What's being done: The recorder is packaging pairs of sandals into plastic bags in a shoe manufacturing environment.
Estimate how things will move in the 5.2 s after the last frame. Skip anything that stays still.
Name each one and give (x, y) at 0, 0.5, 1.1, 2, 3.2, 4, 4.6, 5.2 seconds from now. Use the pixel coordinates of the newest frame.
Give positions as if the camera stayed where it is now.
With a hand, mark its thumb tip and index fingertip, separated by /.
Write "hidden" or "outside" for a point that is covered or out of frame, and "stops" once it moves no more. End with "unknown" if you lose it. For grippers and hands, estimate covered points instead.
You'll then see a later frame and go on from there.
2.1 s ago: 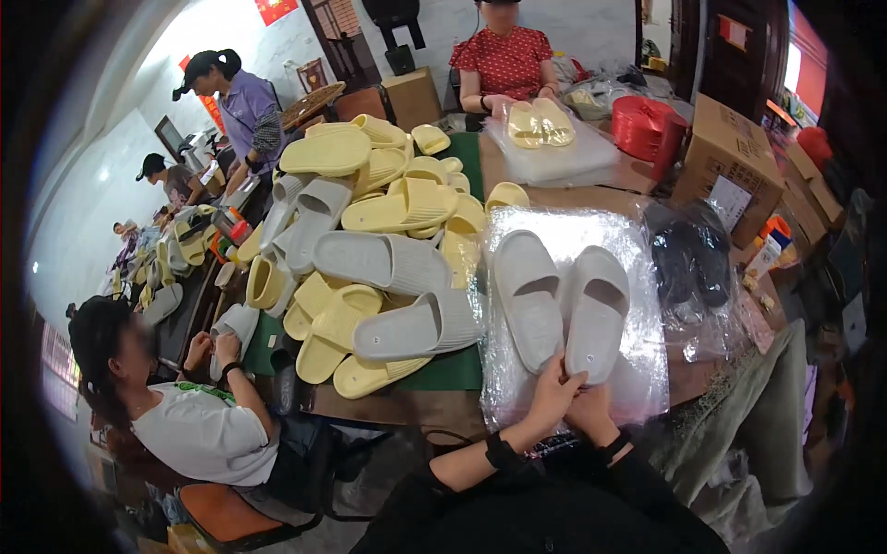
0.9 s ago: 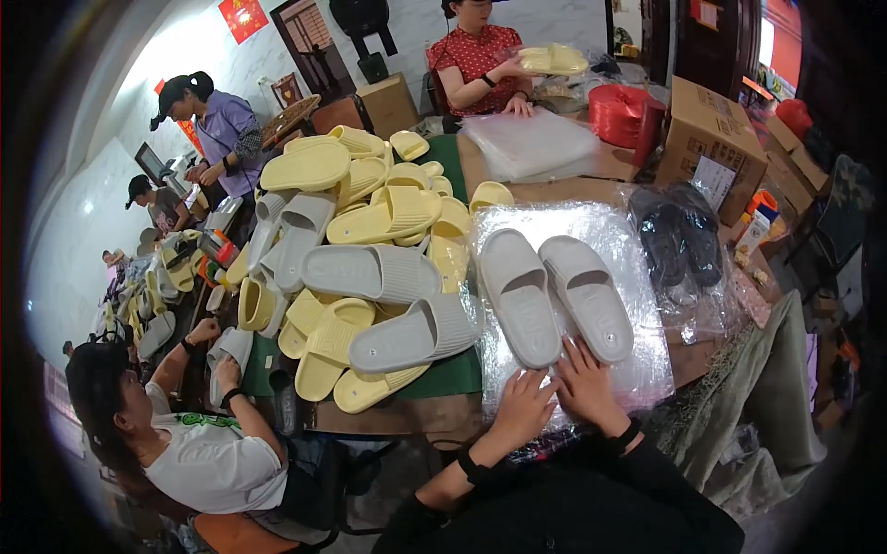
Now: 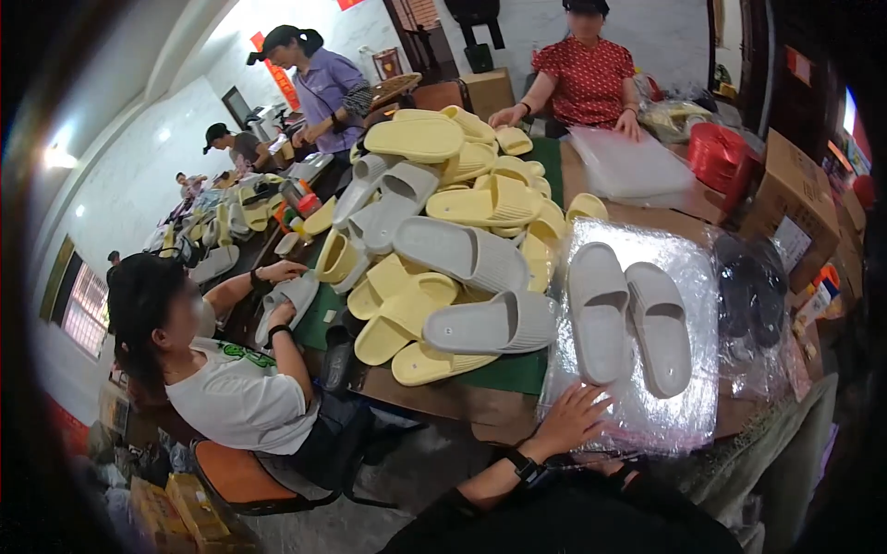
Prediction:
gray slide sandal: (599, 312) (599, 312) (599, 312) (599, 312) (622, 350) (619, 347) stops
gray slide sandal: (658, 327) (658, 327) (658, 327) (662, 318) (676, 360) (672, 351) (675, 345) (678, 343)
right hand: (551, 472)/(546, 463) (557, 465)/(552, 453) (549, 475)/(544, 455) (643, 373)/(639, 346) (640, 388)/(650, 343) (620, 369)/(644, 340) (622, 364)/(645, 338) (620, 356)/(642, 328)

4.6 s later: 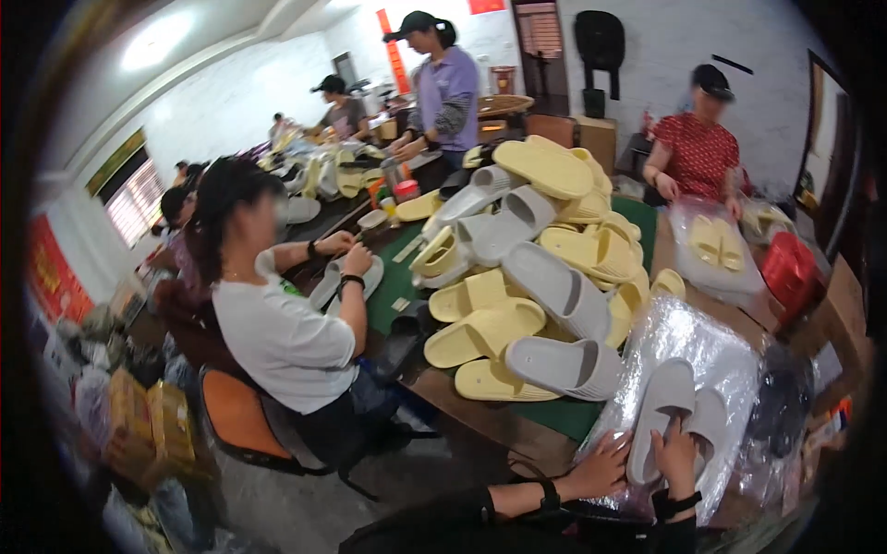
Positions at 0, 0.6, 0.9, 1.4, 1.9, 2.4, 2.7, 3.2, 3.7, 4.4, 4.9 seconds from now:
gray slide sandal: (661, 415) (658, 411) (660, 409) (657, 414) (658, 414) (655, 413) (657, 413) (686, 398) (620, 537) (625, 519) (654, 507)
gray slide sandal: (703, 429) (705, 428) (705, 427) (699, 430) (699, 431) (697, 427) (698, 428) (725, 416) (662, 504) (671, 490) (703, 505)
left hand: (624, 484)/(637, 457) (616, 467)/(627, 454) (544, 431)/(547, 426) (433, 480)/(436, 486) (431, 477)/(438, 484) (442, 490)/(450, 497) (440, 497)/(448, 504) (606, 475)/(619, 460) (628, 466)/(651, 437) (641, 446)/(659, 426) (656, 453)/(672, 429)
right hand: (654, 434)/(680, 416) (655, 426)/(680, 406) (657, 425)/(682, 406) (652, 428)/(677, 409) (653, 429)/(679, 412) (649, 428)/(676, 412) (651, 428)/(678, 410) (687, 422)/(709, 404) outside/(638, 533) (642, 535)/(647, 529) (655, 527)/(674, 519)

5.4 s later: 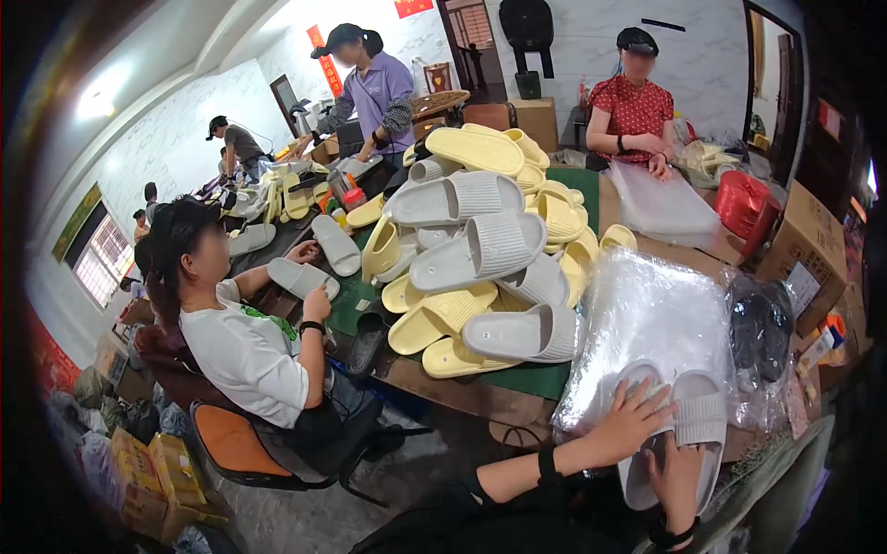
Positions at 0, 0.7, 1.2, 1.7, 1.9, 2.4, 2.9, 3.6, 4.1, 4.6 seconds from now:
gray slide sandal: (640, 432) (666, 368) (651, 364) (637, 354) (640, 356) (636, 352) (642, 354) (645, 352) (639, 343) (639, 347)
gray slide sandal: (699, 432) (710, 385) (703, 382) (682, 370) (681, 375) (677, 378) (688, 354) (690, 348) (682, 347) (687, 354)
clear plastic bag: (651, 346) (659, 361) (656, 364) (649, 359) (651, 361) (649, 360) (654, 360) (653, 359) (644, 356) (640, 367)
left hand: (648, 429)/(675, 399) (645, 401)/(630, 360) (626, 412)/(633, 403) (626, 416)/(633, 404) (627, 421)/(635, 405) (621, 417)/(628, 409) (630, 418)/(637, 414) (635, 420)/(642, 410) (628, 414)/(632, 410) (619, 417)/(622, 416)
right hand: (651, 457)/(669, 436) (666, 394)/(676, 389) (643, 382)/(658, 375) (654, 397)/(679, 369) (656, 423)/(686, 393) (642, 456)/(677, 400) (666, 425)/(693, 396) (673, 415)/(687, 396) (664, 416)/(681, 397) (660, 423)/(676, 403)

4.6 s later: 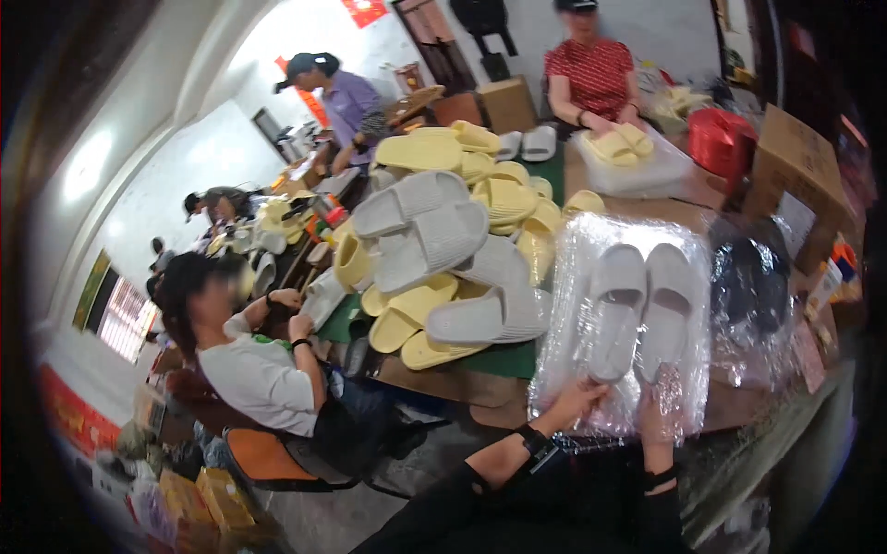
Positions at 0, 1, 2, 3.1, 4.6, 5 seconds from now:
gray slide sandal: (614, 310) (611, 301) (612, 323) (830, 399) (777, 466) (777, 466)
gray slide sandal: (665, 310) (661, 308) (661, 318) (807, 446) (749, 507) (749, 507)
clear plastic bag: (626, 330) (630, 323) (636, 327) (828, 449) (742, 493) (742, 493)
green woven sack: (769, 443) (769, 443) (769, 443) (769, 443) (759, 509) (763, 507)
left hand: (603, 385)/(608, 384) (612, 368)/(619, 370) (607, 406)/(599, 395) (615, 412)/(612, 400) (638, 484)/(645, 478) (684, 470)/(672, 478)
right hand: (647, 388)/(662, 364) (618, 441)/(606, 426) (637, 384)/(632, 377) (765, 513)/(781, 494) (692, 484)/(698, 493) (635, 490)/(653, 481)

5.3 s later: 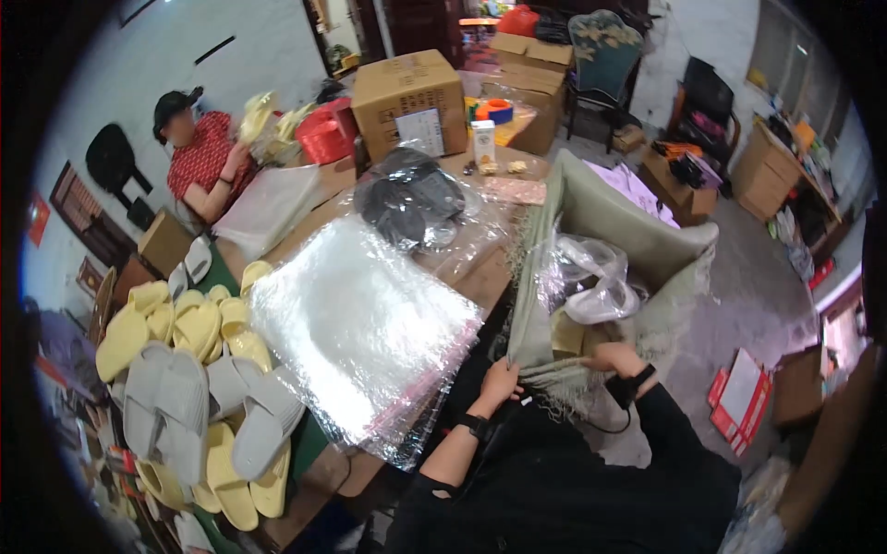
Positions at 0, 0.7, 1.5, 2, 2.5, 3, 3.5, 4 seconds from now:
bagged pair of black sandals: (412, 202) (412, 202) (411, 202) (413, 192) (560, 142) (629, 284) (599, 281) (614, 271)
green woven sack: (607, 277) (607, 274) (586, 271) (605, 278) (600, 300) (595, 280) (609, 282) (615, 282)
left hand: (518, 364)/(516, 359) (522, 360)/(519, 358) (521, 358)/(516, 362) (523, 361)/(519, 363) (529, 352)/(526, 352) (524, 362)/(524, 356) (529, 369)/(526, 355) (573, 381)/(573, 347)
right hand: (580, 364)/(595, 362) (488, 225)/(493, 197) (449, 240)/(451, 213) (450, 178)/(449, 176) (658, 200)/(649, 186) (702, 271)/(702, 266) (648, 292)/(645, 284) (635, 263)/(634, 253)

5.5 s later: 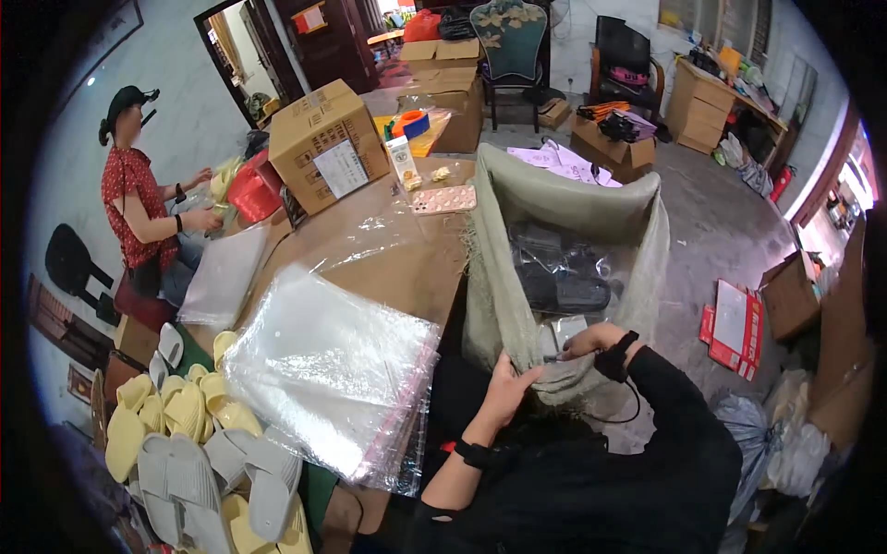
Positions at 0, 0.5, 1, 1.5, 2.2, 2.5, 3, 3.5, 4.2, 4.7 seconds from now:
green woven sack: (565, 277) (564, 268) (562, 247) stops
empty clear plastic bag: (371, 242) (371, 242) (362, 259) (314, 342) (327, 364) (330, 361) (332, 360) (335, 358) (344, 367) (344, 367)
left hand: (544, 367)/(531, 340) (513, 370)/(504, 342) (385, 386)/(370, 362) (358, 432)/(341, 425) (340, 447)/(318, 438) (354, 445)/(327, 439) (349, 444)/(319, 443) (355, 433)/(320, 435) (393, 450)/(357, 451) (398, 448)/(363, 446)
right hand: (559, 353)/(570, 352) (550, 293)/(552, 280) (406, 266)/(399, 262) (341, 314)/(327, 307) (351, 440)/(328, 424) (366, 402)/(349, 376) (358, 407)/(343, 380) (363, 397)/(347, 370) (418, 411)/(386, 391) (429, 408)/(405, 399)

